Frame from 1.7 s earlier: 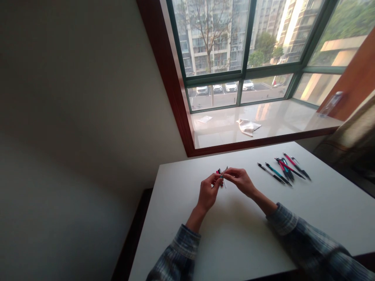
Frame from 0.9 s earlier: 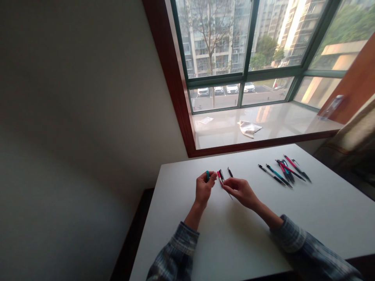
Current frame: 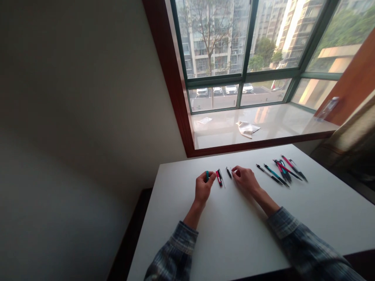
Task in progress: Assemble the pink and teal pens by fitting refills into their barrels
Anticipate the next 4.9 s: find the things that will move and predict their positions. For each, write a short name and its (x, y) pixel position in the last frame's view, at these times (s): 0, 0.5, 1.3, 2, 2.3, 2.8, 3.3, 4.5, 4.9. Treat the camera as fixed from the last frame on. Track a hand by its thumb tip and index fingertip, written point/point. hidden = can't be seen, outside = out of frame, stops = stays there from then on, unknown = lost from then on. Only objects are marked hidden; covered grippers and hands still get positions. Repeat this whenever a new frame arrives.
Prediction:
teal pen barrel: (207, 176) (210, 176) (215, 179) (215, 176) (218, 181) (228, 175) (229, 176) (236, 193) (232, 197)
left hand: (217, 173)/(216, 177) (218, 174)/(218, 176) (224, 179)/(225, 183) (216, 174)/(217, 171) (216, 175)/(214, 170) (221, 177)/(220, 176) (224, 179)/(222, 178) (220, 176)/(218, 176) (221, 176)/(218, 176)
right hand: (233, 172)/(232, 172) (234, 174)/(230, 173) (224, 182)/(219, 177) (233, 177)/(228, 168) (229, 178)/(227, 174) (233, 174)/(233, 171) (235, 174)/(235, 171) (235, 203)/(229, 198) (240, 203)/(235, 203)

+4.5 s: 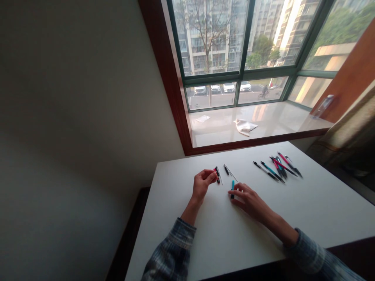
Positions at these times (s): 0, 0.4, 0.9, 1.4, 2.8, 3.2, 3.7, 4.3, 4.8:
teal pen barrel: (233, 189) (229, 193) (235, 190) (230, 184) (228, 173) stops
right hand: (233, 199)/(227, 195) (237, 200)/(232, 199) (241, 195)/(233, 190) (233, 192)/(228, 193) (234, 175)/(231, 176) (223, 177)/(222, 175) (229, 169)/(228, 169) (229, 174)/(228, 175) (264, 164)/(264, 163)

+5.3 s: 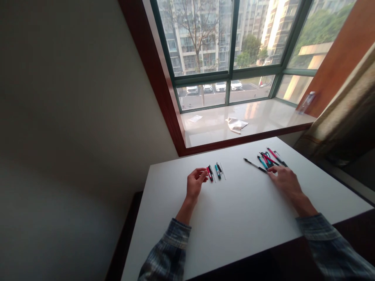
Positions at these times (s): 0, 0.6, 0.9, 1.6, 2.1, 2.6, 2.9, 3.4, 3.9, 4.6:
teal pen: (263, 163) (246, 154) (219, 173) (211, 172) (211, 173) (206, 173) (203, 172) (206, 170) (213, 176) (210, 174)
black pen grip section: hidden hidden hidden (213, 170) (213, 171) (208, 169) (205, 166) (208, 165) (217, 173) (213, 169)
left hand: (208, 171)/(207, 170) (210, 173)/(208, 169) (220, 180)/(215, 170) (210, 175)/(214, 171) (210, 174)/(214, 172) (207, 170)/(210, 169) (205, 172)/(204, 171) (207, 170)/(207, 171) (216, 175)/(216, 180) (212, 172)/(213, 178)
right hand: (268, 172)/(268, 171) (255, 162)/(255, 157) (220, 169)/(220, 163) (215, 167)/(219, 173) (216, 169)/(213, 163) (225, 159)/(225, 155) (226, 164)/(223, 159) (220, 163)/(222, 163) (215, 168)/(223, 175) (215, 169)/(213, 160)

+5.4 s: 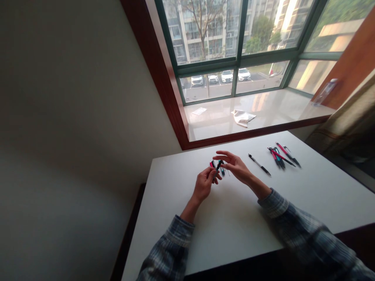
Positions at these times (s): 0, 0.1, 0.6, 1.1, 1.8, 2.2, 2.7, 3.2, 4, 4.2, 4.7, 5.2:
teal pen: (215, 172) (215, 172) (215, 172) (218, 174) (212, 173) (212, 174) (211, 173) (218, 171) (207, 170) stops
black pen grip section: (219, 165) (219, 165) (219, 165) (224, 157) (234, 161) (232, 162) (228, 163) stops
thin pen refill: hidden hidden hidden (222, 163) (213, 159) (213, 159) (210, 158) (221, 165) (224, 177) (224, 185) (236, 177) (238, 180)
left hand: (217, 169)/(219, 174) (217, 170)/(219, 174) (217, 170)/(220, 174) (219, 171)/(222, 173) (214, 168)/(216, 169) (214, 167)/(215, 168) (212, 166)/(214, 167) (220, 172)/(219, 172) (217, 170)/(218, 169) (217, 170)/(217, 172) stops
right hand: (220, 166)/(216, 153) (219, 166)/(216, 155) (219, 166)/(216, 155) (227, 156)/(225, 144) (233, 164)/(229, 159) (233, 166)/(228, 153) (226, 160)/(224, 158) (221, 165)/(221, 166) (222, 171)/(219, 170) (218, 180)/(217, 178) (239, 182)/(237, 178) (245, 194)/(241, 193)

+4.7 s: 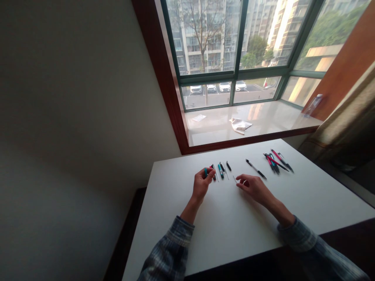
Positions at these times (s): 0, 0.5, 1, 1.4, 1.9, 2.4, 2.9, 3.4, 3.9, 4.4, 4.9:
teal pen: (206, 172) (207, 171) (206, 172) (205, 172) (206, 172) (211, 174) (210, 173) (214, 174) (226, 169) (236, 160) (237, 170)
thin pen refill: (236, 180) (237, 183) (232, 179) (230, 175) stops
left hand: (216, 171)/(215, 174) (216, 171)/(216, 173) (216, 171)/(215, 173) (216, 171)/(215, 173) (217, 171)/(216, 174) (221, 175)/(221, 180) (211, 170)/(215, 166) (213, 170)/(211, 168) (222, 176)/(220, 174) (225, 178)/(223, 176) (225, 178)/(222, 177)
right hand: (238, 184)/(236, 181) (244, 196)/(240, 196) (236, 191)/(233, 192) (231, 181)/(229, 182) (229, 177)/(224, 172) (219, 179)/(215, 174) (234, 174)/(229, 169) (227, 176)/(226, 174) (230, 169)/(229, 166) (242, 162)/(241, 159) (239, 179)/(235, 177)

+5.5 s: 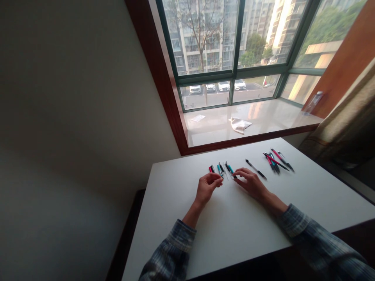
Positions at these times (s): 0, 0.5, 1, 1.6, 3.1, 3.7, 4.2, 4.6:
black and clear pen: (256, 169) (256, 169) (256, 169) (256, 169) (218, 175) (220, 174) (217, 173) (217, 173)
left hand: (225, 179)/(222, 178) (225, 181)/(223, 180) (219, 176)/(216, 171) (217, 176)/(216, 173) (222, 180)/(219, 173) (219, 178)/(221, 174) (214, 175)/(218, 179) (215, 175)/(218, 180)
right hand: (236, 179)/(232, 177) (224, 181)/(223, 179) (231, 166)/(231, 167) (232, 169)/(230, 170) (224, 169)/(226, 168) (222, 168)/(228, 177) (221, 170)/(220, 167) (221, 169)/(221, 164)

